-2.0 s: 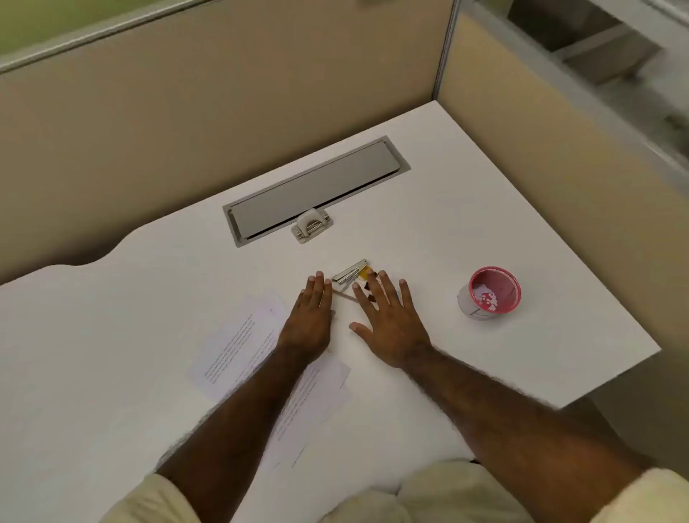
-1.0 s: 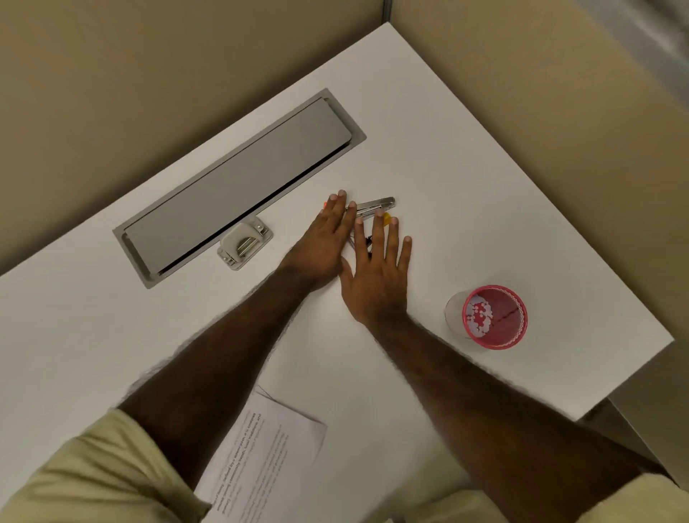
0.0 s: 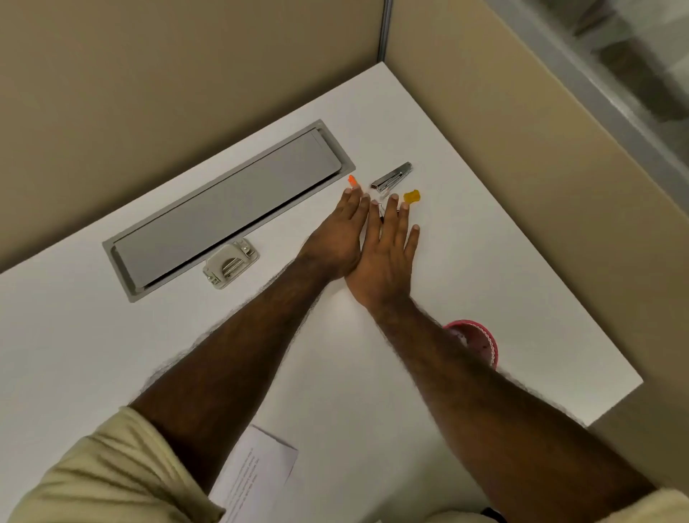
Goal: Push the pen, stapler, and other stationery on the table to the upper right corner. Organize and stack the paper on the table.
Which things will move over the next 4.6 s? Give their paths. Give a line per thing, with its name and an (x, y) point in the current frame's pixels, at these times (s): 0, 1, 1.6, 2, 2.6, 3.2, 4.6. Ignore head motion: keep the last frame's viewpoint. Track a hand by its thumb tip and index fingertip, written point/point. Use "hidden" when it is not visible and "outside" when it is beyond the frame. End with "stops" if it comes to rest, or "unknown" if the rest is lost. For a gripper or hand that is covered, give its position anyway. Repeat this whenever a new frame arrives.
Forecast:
orange-capped pen: (357, 188) (364, 211) stops
stack of printed paper: (250, 474) (183, 475) (190, 476) (190, 471) (191, 466) (212, 462) (233, 442)
left hand: (369, 234)/(364, 193) (214, 508)/(175, 479) (226, 517)/(190, 486) (228, 516)/(189, 485) (232, 513)/(193, 483) outside (153, 496)/(165, 459)
right hand: (335, 252)/(379, 203) (247, 462)/(267, 413) (227, 469)/(253, 435) (223, 470)/(249, 444) (244, 456)/(246, 438) (280, 442)/(270, 444) (301, 427)/(290, 401)

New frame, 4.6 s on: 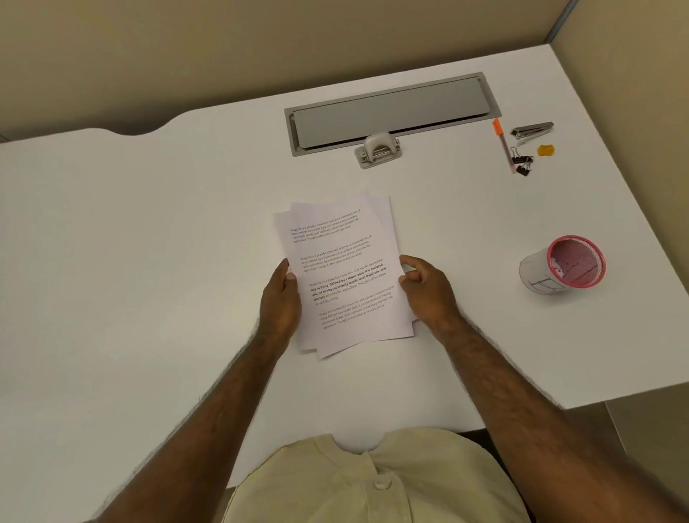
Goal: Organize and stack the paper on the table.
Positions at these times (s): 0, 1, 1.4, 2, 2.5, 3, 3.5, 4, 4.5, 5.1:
stack of printed paper: (344, 275) (347, 272) (346, 272) (352, 287) (354, 280) (349, 294) stops
left hand: (289, 274)/(301, 257) (296, 281)/(308, 288) (309, 281)/(306, 277) (309, 280)/(313, 286) (303, 308)/(306, 297) (300, 311)/(294, 295) (303, 292)/(299, 287) (292, 300)/(296, 294) stops
right hand: (405, 280)/(401, 260) (401, 288)/(406, 300) (396, 287)/(405, 284) (396, 293)/(392, 290) (387, 304)/(384, 295) (431, 265)/(436, 261) (423, 271)/(425, 269) (405, 298)/(418, 269) (427, 340)/(427, 261) (425, 329)/(429, 269)

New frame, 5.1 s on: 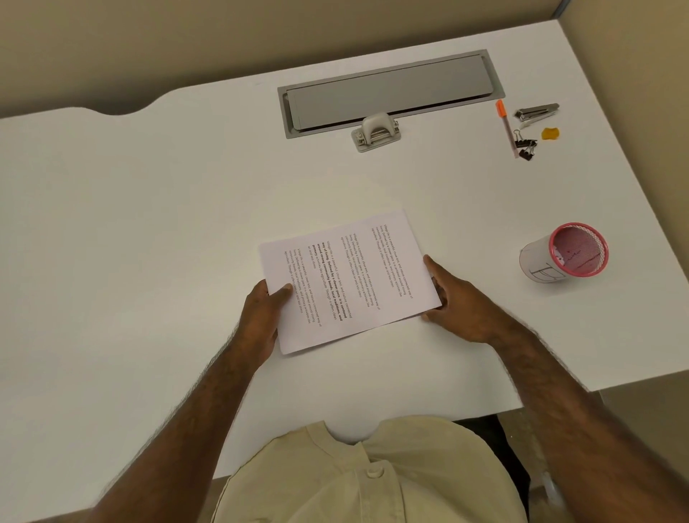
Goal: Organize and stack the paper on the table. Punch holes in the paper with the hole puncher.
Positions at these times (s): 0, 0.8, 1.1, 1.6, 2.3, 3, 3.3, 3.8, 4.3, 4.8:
stack of printed paper: (349, 280) (352, 272) (353, 270) (377, 255) (396, 184) (396, 175) stops
left hand: (288, 290)/(291, 279) (295, 316)/(297, 301) (300, 315)/(298, 298) (324, 299)/(321, 282) (332, 235)/(336, 228) (329, 227)/(333, 221) (328, 222)/(331, 218) (360, 141)/(351, 136) (385, 139)/(381, 107) (384, 138)/(378, 114)
right hand: (423, 318)/(428, 257) (423, 295)/(422, 285) (423, 283)/(418, 281) (415, 292)/(412, 282) (433, 221)/(431, 213) (431, 211)/(430, 207) (431, 205)/(429, 197) stops

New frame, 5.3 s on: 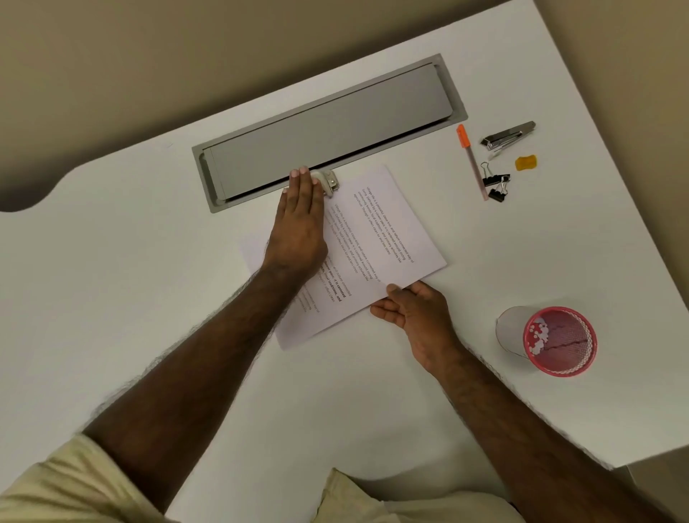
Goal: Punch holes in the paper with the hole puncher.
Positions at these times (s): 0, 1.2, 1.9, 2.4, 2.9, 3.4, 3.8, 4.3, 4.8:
stack of printed paper: (343, 254) (340, 311) (313, 301) (315, 307) (315, 309) (316, 290) (308, 281) (309, 262) (311, 255)
left hand: (319, 221)/(310, 173) (249, 312)/(262, 311) (211, 360)/(221, 351) (213, 369)/(223, 355) (229, 383)/(235, 367) (241, 372)/(245, 356) (232, 367)/(237, 351) (243, 349)/(250, 333) (244, 345)/(253, 335)
right hand: (391, 289)/(385, 281) (401, 345)/(389, 340) (379, 358)/(374, 335) (389, 356)/(374, 337) (393, 352)/(385, 334) (383, 339)/(379, 313) (390, 328)/(384, 307) (381, 324)/(382, 309) (382, 320)/(384, 312)

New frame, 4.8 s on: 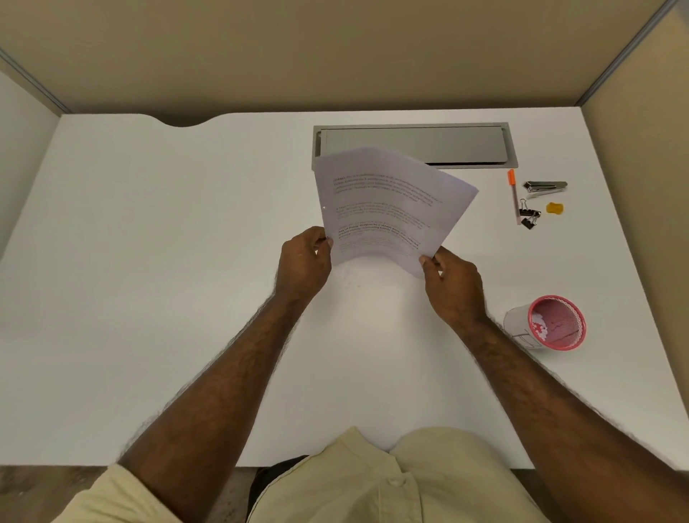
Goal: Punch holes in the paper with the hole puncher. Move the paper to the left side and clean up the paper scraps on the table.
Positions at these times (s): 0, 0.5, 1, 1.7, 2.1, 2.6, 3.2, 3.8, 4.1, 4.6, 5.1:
stack of printed paper: (383, 209) (386, 200) (346, 209) (254, 255) (234, 262) stops
left hand: (323, 241)/(329, 240) (313, 229)/(320, 220) (278, 242)/(278, 223) (197, 286)/(191, 269) (178, 293)/(173, 278) (174, 293)/(167, 287) (261, 342)/(252, 326) (349, 303)/(335, 279) (339, 297)/(337, 268) (338, 293)/(343, 263) (333, 305)/(334, 273)
right hand: (427, 257)/(428, 257) (433, 247)/(433, 241) (398, 253)/(395, 247) (299, 261)/(295, 252) (276, 262)/(277, 256) (284, 341)/(281, 325) (323, 345)/(324, 304) (384, 295)/(404, 259) (356, 298)/(364, 265) (350, 292)/(354, 257) (365, 297)/(386, 262)

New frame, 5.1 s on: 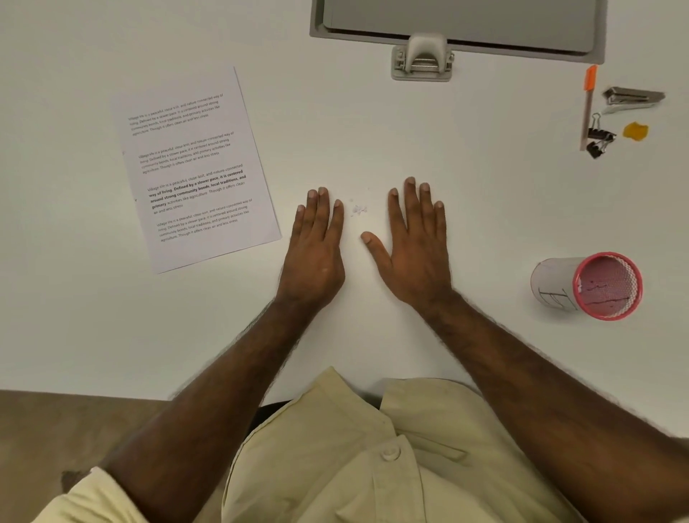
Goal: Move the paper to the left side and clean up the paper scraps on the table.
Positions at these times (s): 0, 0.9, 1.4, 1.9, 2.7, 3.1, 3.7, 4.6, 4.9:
tiny paper scraps: (357, 209) (353, 212) (356, 211) (351, 203) (339, 222) (388, 211) (566, 248) (656, 286) (602, 300)
left hand: (327, 238)/(332, 196) (336, 237)/(342, 198) (341, 245)/(343, 206) (323, 248)/(329, 210) (317, 260)/(322, 223) (348, 290)/(344, 258) (450, 316)/(454, 277) (483, 339)/(487, 285) (472, 338)/(480, 286)
right hand: (370, 231)/(401, 187) (349, 239)/(366, 194) (351, 246)/(371, 205) (368, 218)/(356, 198) (366, 228)/(355, 232) (391, 219)/(394, 209) (572, 256)/(585, 248) (677, 294)/(666, 283) (665, 308)/(646, 280)

